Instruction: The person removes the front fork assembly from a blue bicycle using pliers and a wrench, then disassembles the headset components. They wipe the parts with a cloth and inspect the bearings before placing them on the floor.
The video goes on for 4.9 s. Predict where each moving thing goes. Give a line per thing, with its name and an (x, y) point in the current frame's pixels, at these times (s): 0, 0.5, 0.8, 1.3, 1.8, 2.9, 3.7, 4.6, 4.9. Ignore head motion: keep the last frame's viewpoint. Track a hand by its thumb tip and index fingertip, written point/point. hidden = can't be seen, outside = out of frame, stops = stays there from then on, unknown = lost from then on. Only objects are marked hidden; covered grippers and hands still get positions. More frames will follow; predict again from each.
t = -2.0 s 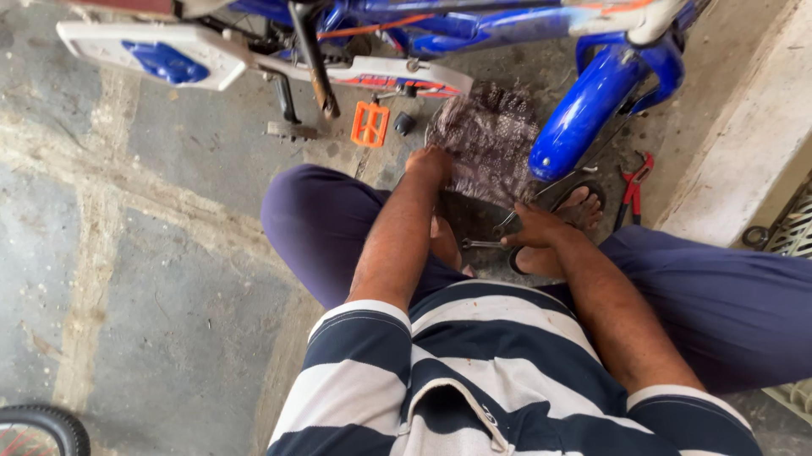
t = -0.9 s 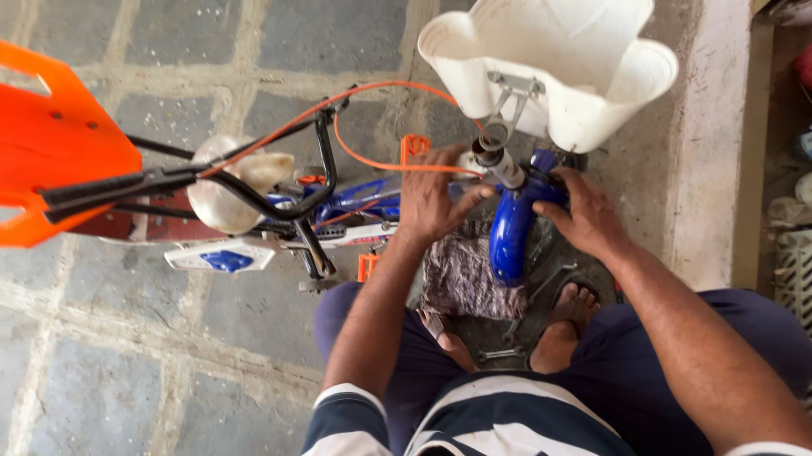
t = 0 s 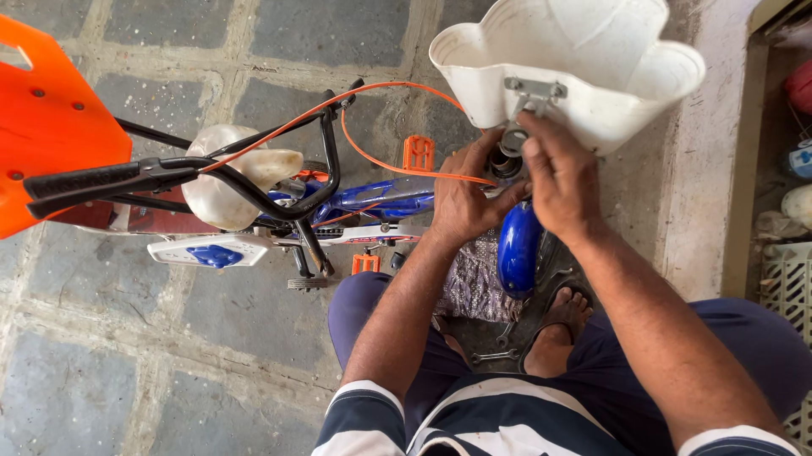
blue bicycle frame: (355, 200) (352, 205) (341, 202) (325, 202) (318, 206) (287, 200) (274, 202) (285, 208) (307, 218)
blue front fork with wheel and mudguard: (523, 228) (523, 228) (523, 228) (523, 228) (527, 226) (537, 221) (524, 219) (545, 211) (550, 206)
white plastic basket: (567, 63) (554, 74) (540, 76) (533, 89) (535, 95) (508, 79) (491, 103) (492, 145) (508, 142)
black headset cup: (502, 165) (502, 165) (502, 165) (465, 166) (464, 168) (437, 155) (403, 166) (401, 192) (441, 222)
left hand: (530, 187)/(500, 126) (530, 182)/(496, 162) (517, 179)/(482, 161) (496, 176)/(460, 152) (497, 177)/(461, 156) (472, 163)/(438, 146) (433, 177)/(404, 155) (436, 211)/(407, 183) (473, 238)/(442, 209)
right hand: (529, 140)/(522, 114) (522, 134)/(516, 116) (516, 138)/(507, 121) (510, 147)/(500, 129) (531, 228)/(545, 200) (558, 207)/(551, 191) (545, 206)/(539, 196) (570, 195)/(567, 192) (576, 191)/(574, 186)

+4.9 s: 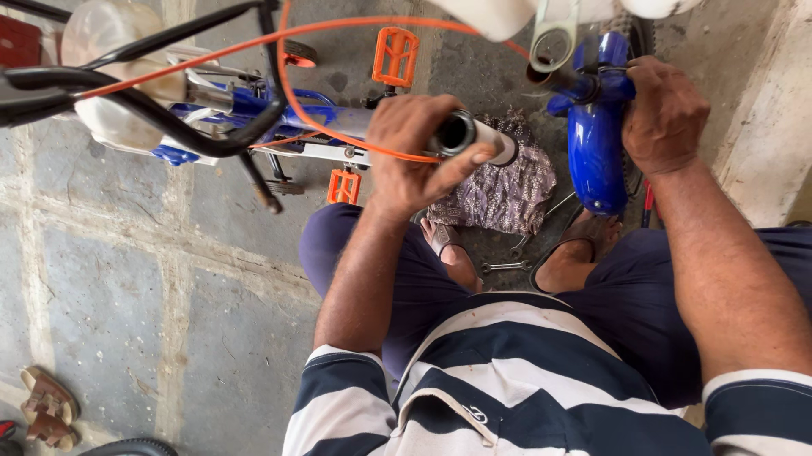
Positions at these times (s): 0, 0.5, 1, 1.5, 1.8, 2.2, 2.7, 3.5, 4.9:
blue bicycle frame: (292, 119) (324, 131) (329, 123) (334, 122) stops
white plastic basket: (558, 8) (583, 4) outside (599, 8) (582, 12) (574, 15) hidden hidden outside
black headset cup: (454, 132) (497, 147) (499, 139) (498, 136) (492, 135) (454, 170) (481, 193) (509, 197) (509, 197)
left hand: (494, 152)/(458, 111) (518, 158)/(494, 126) (519, 151)/(496, 124) (506, 148)/(496, 116) (507, 157)/(493, 114) (456, 164)/(453, 149) (490, 190)/(488, 182) (478, 161)/(473, 151) (514, 163)/(504, 165)
right hand: (638, 80)/(637, 73) (649, 92)/(648, 70) (646, 89)/(645, 73) (645, 91)/(641, 73) (644, 92)/(637, 75) (644, 90)/(635, 74) (646, 100)/(636, 83) (647, 99)/(636, 79) (616, 86)/(615, 74)

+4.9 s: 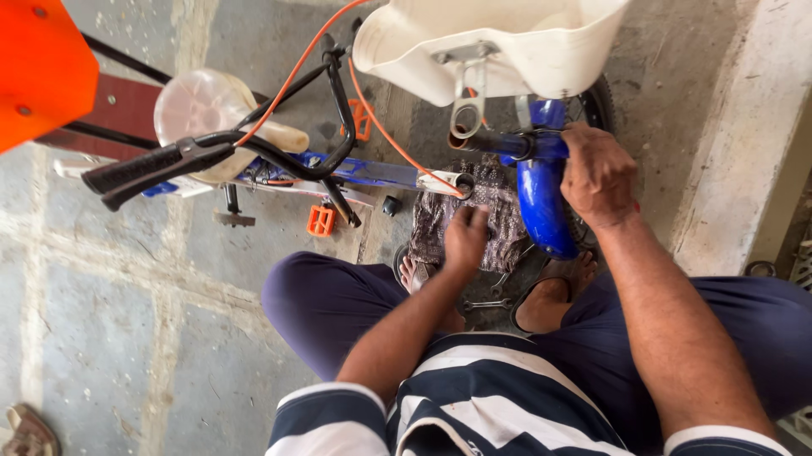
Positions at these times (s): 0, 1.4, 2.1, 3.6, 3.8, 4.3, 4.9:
blue front fork with wheel and mudguard: (548, 152) (548, 156) (568, 137) (572, 130) (573, 135) (565, 138) (565, 138)
white plastic basket: (492, 44) (494, 29) (550, 5) (435, 82) (432, 87) (428, 106) (428, 106)
ball bearing ring: hidden (450, 140) (444, 164) (462, 227) (461, 224) (484, 226) (490, 230)
left hand: (488, 205)/(481, 206) (487, 154)/(458, 120) (455, 186)/(449, 150) (475, 243)/(461, 214) (473, 239)/(460, 209) (489, 242)/(480, 212) (486, 241)/(478, 216)
right hand: (570, 136)/(568, 126) (572, 141)/(565, 132) (601, 130)/(596, 114) (539, 143)/(535, 124) (542, 156)/(532, 129) (503, 209)/(490, 212) (517, 200)/(487, 218)

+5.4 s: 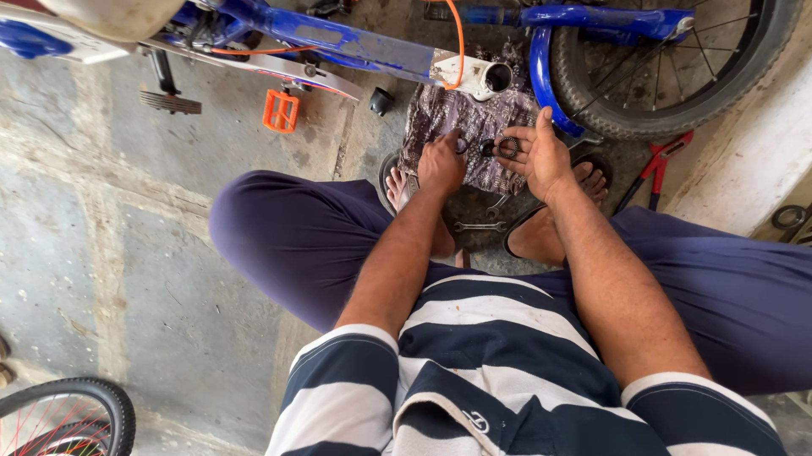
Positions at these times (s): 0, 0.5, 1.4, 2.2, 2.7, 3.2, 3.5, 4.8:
purple patterned cloth: (472, 129) (473, 131) (484, 135) (501, 133) (486, 129) (486, 114) (493, 150) (485, 159)
left hand: (463, 153)/(460, 126) (426, 157)/(417, 124) (442, 139)/(437, 135) (436, 121)/(424, 110) (454, 116)/(439, 121) (459, 122)/(449, 112) (457, 112)/(440, 101) (463, 112)/(446, 91)
right hand: (551, 106)/(503, 130) (537, 109)/(515, 125) (514, 163)/(530, 142) (798, 341)/outside (487, 154)/(495, 134) (539, 137)/(474, 152) outside outside

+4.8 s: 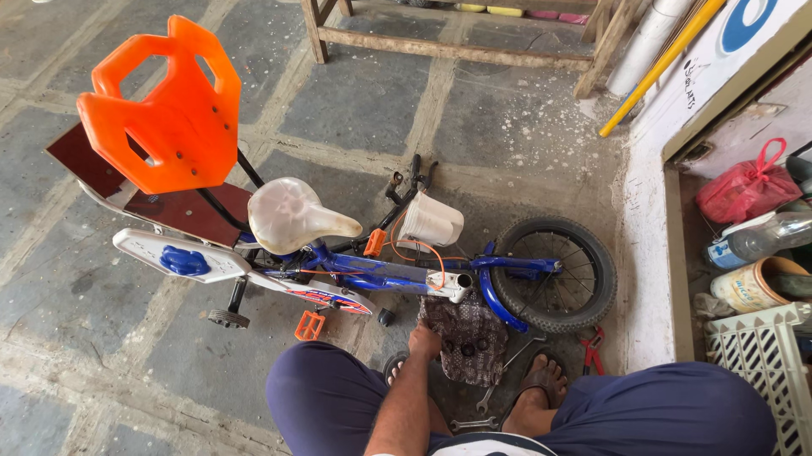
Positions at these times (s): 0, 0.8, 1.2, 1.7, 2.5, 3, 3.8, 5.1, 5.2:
left hand: (444, 325)/(430, 314) (437, 335)/(434, 331) (434, 339)/(428, 337) (437, 341)/(437, 336) (445, 334)/(435, 336) (441, 344)/(440, 335) (433, 334)/(433, 337) (443, 342)/(431, 337) (440, 342)/(434, 335)
right hand: outside (489, 399)/(489, 370) (479, 399)/(480, 371) (481, 400)/(483, 373) (489, 405)/(490, 379) (489, 404)/(489, 378) (492, 400)/(491, 374) (494, 352)/(487, 358) (512, 333)/(489, 347)

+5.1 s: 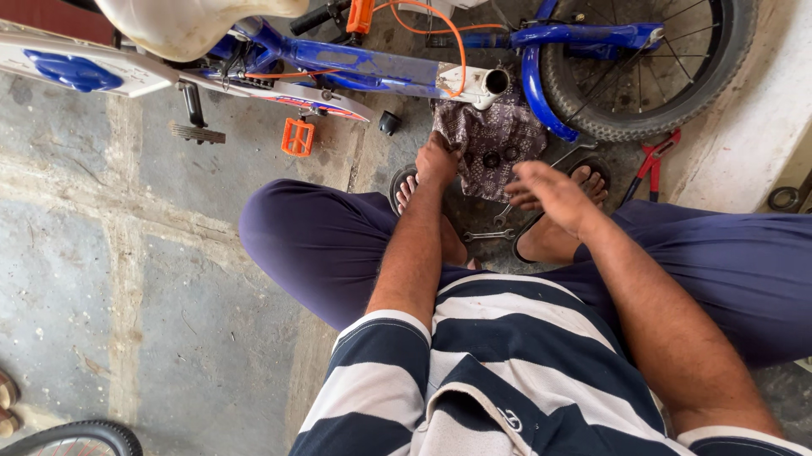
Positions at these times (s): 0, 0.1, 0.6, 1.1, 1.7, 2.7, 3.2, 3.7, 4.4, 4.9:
ball bearing ring: hidden hidden hidden (451, 159) (453, 169) (459, 129) (466, 133) (467, 139) (461, 142) hidden
red pliers with black handles: (651, 163) (651, 163) (651, 163) (651, 163) (651, 163) (651, 163) (651, 163) (651, 163) (650, 171) (670, 97)
left hand: (463, 146)/(448, 139) (459, 146)/(453, 137) (457, 144)/(454, 135) (455, 144)/(454, 137) (459, 144)/(460, 131) (472, 133)/(454, 122) (486, 137)/(466, 122) (485, 145)/(467, 129) (472, 141)/(462, 135) (431, 89)/(471, 90)
right hand: (524, 170)/(515, 169) (553, 149)/(520, 158) (572, 141)/(515, 155) (504, 133)/(476, 146) (488, 206)/(470, 170) (526, 164)/(535, 129) (661, 105)/(678, 89) (696, 105)/(729, 113) (633, 171)/(661, 159) (662, 92)/(673, 85)

